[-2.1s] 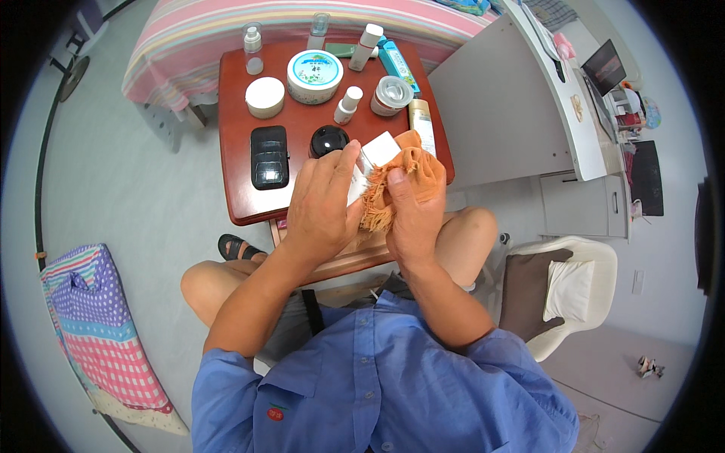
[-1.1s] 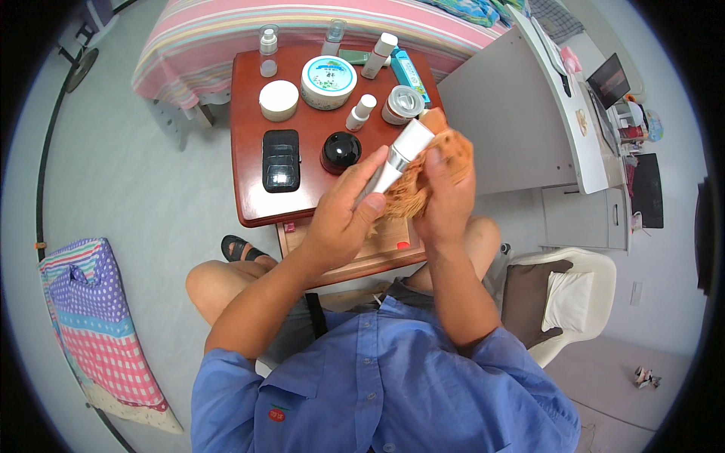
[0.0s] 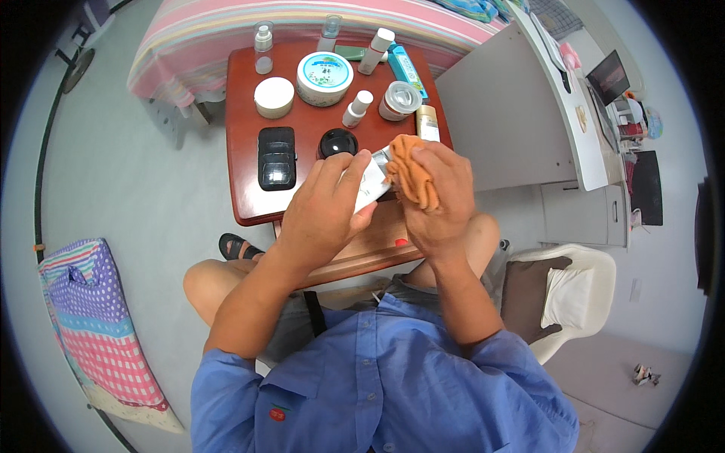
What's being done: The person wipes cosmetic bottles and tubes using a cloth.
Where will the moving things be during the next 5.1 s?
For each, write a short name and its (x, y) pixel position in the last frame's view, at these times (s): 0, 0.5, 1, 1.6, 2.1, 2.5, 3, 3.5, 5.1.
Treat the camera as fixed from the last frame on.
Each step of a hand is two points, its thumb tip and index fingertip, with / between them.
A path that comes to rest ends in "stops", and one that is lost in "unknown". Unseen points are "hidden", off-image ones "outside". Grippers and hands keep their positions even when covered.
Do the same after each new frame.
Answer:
white cosmetic tube with silver band: (372, 182) (358, 199) (363, 167) (385, 194) (371, 180) (384, 192) (371, 152) (357, 172) (372, 163)
orange frayed cloth: (412, 172) (377, 187) (387, 190) (431, 163) (418, 181) (445, 157) (375, 191) (387, 181) (399, 187)
left hand: (367, 201)/(367, 153) (364, 200)/(364, 152) (356, 166)/(377, 155) (376, 195)/(395, 190) (370, 197)/(367, 142) (376, 207)/(388, 163) (355, 162)/(377, 147) (348, 163)/(374, 154) (369, 178)/(371, 138)
right hand: (406, 176)/(415, 148) (376, 190)/(375, 162) (375, 192)/(391, 166) (452, 156)/(425, 124) (459, 159)/(431, 123) (453, 179)/(453, 123) (364, 208)/(372, 184) (378, 187)/(388, 162) (397, 177)/(425, 150)

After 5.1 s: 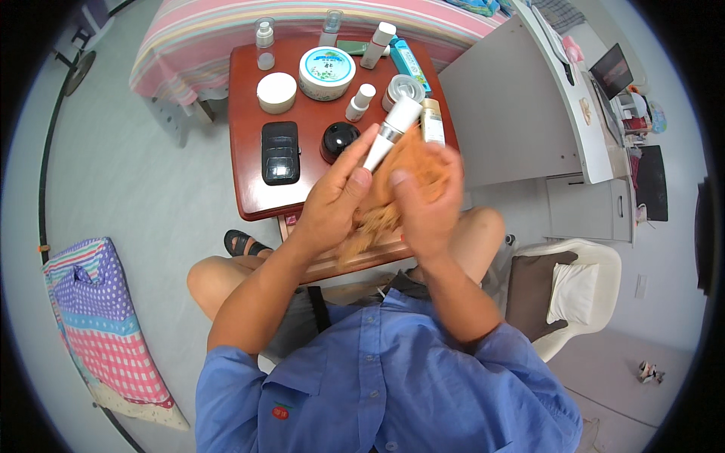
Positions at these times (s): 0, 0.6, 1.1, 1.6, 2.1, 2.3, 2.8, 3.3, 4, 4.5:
white cosmetic tube with silver band: (375, 155) (389, 174) (384, 186) (383, 140) (357, 163) (376, 179) (368, 179) (373, 164) (374, 184) (360, 177)
orange frayed cloth: (402, 179) (449, 160) (429, 193) (384, 185) (392, 178) (432, 154) (417, 159) (419, 159) (430, 175) (400, 165)
left hand: (372, 170)/(373, 131) (375, 188)/(388, 151) (374, 199)/(389, 159) (356, 162)/(372, 144) (371, 184)/(353, 140) (375, 190)/(366, 153) (373, 190)/(373, 160) (364, 169)/(371, 146) (378, 202)/(385, 151) (377, 187)/(373, 142)
right hand: (400, 169)/(427, 142) (472, 136)/(472, 106) (444, 148)/(442, 131) (374, 185)/(397, 160) (383, 179)/(401, 150) (411, 154)/(430, 130) (393, 164)/(409, 139) (393, 168)/(414, 140) (435, 158)/(429, 131) (394, 177)/(410, 155)

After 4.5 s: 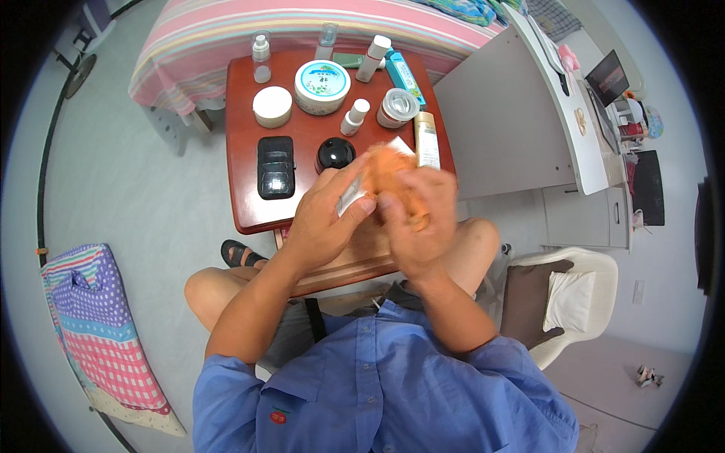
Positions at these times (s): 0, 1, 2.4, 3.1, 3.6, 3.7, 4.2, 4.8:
white cosmetic tube with silver band: (355, 193) (375, 209) (360, 178) (335, 165) (354, 163) (359, 180) (320, 162) (334, 162)
orange frayed cloth: (393, 181) (425, 199) (400, 173) (353, 212) (356, 205) (392, 172) (337, 217) (356, 196)
left hand: (371, 202)/(367, 157) (381, 228)/(386, 181) (360, 183)/(358, 151) (331, 159)/(346, 161) (339, 172)/(358, 153) (351, 176)/(367, 157) (300, 151)/(335, 152) (322, 162)/(349, 153)
right hand: (388, 193)/(404, 172) (446, 171)/(426, 144) (396, 164)/(417, 141) (346, 208)/(367, 182) (352, 203)/(365, 173) (379, 174)/(396, 146) (327, 220)/(335, 189) (340, 187)/(353, 161)

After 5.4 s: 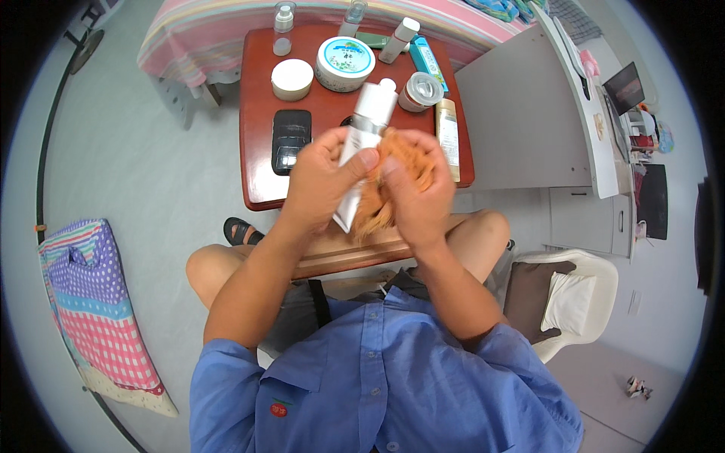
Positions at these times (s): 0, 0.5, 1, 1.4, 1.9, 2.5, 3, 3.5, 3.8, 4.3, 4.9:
white cosmetic tube with silver band: (359, 149) (361, 150) (377, 143) (327, 127) (326, 134) (343, 133) (398, 195) (391, 178) (402, 174) (389, 147) (394, 152)
orange frayed cloth: (394, 176) (389, 187) (409, 157) (361, 196) (374, 198) (355, 199) (453, 184) (427, 163) (439, 170) (423, 165) (454, 161)
left hand: (368, 146)/(367, 130) (365, 147)/(360, 133) (365, 147)/(389, 136) (330, 122)/(333, 116) (314, 118)/(335, 120) (329, 132)/(364, 130) (382, 163)/(414, 190) (396, 195)/(388, 142) (403, 199)/(405, 171) (362, 152)/(392, 149) (371, 154)/(393, 157)
right hand: (378, 161)/(392, 138) (374, 177)/(392, 155) (391, 150)/(413, 125) (349, 201)/(369, 164) (370, 207)/(385, 176) (344, 203)/(361, 171) (483, 129)/(447, 102) (419, 146)/(428, 118) (434, 143)/(444, 112) (414, 149)/(440, 124) (465, 144)/(481, 119)

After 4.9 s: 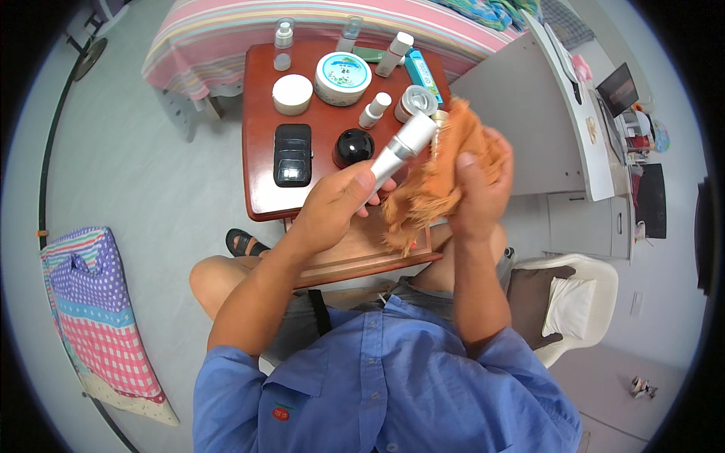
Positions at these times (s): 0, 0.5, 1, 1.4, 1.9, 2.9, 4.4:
white cosmetic tube with silver band: (387, 163) (401, 181) (387, 179) (394, 137) (366, 156) (402, 192) (405, 247)
orange frayed cloth: (445, 170) (439, 181) (438, 149) (395, 188) (375, 203) (451, 194) (474, 236)
left hand: (365, 166)/(387, 168) (386, 185)/(401, 167) (369, 168)/(390, 164) (364, 164)/(378, 150) (360, 169)/(364, 145) (392, 209)/(409, 175) (393, 222)/(417, 237)
right hand: (455, 153)/(470, 128) (444, 155)/(450, 139) (426, 148)/(452, 125) (389, 186)/(410, 155) (373, 203)/(387, 174) (466, 150)/(455, 128) (493, 274)/(464, 201)

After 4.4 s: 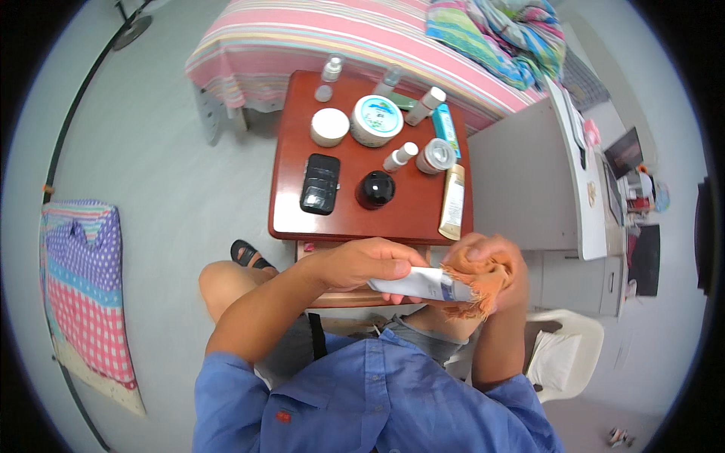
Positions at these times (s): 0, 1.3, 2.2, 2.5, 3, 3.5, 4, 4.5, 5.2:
white cosmetic tube with silver band: (416, 283) (409, 196) (402, 198) (403, 219) (408, 211) (400, 218) (423, 229) stops
orange frayed cloth: (478, 281) (410, 223) (377, 245) (458, 208) (422, 237) (434, 224) (455, 230) (453, 241) (459, 236)
left hand: (411, 259)/(427, 276) (386, 200)/(409, 197) (382, 196)/(403, 189) (408, 228)/(412, 199) (400, 223)/(410, 200) (381, 201)/(405, 191) (417, 236)/(423, 209) (405, 250)/(404, 221) (416, 245)/(421, 204)
right hand: (489, 315)/(474, 250) (426, 222)/(429, 205) (379, 249)/(380, 226) (446, 208)/(476, 186) (417, 237)/(433, 213) (428, 218)/(453, 195) (484, 208)/(458, 182) (454, 213)/(464, 182) (497, 219)/(482, 182)

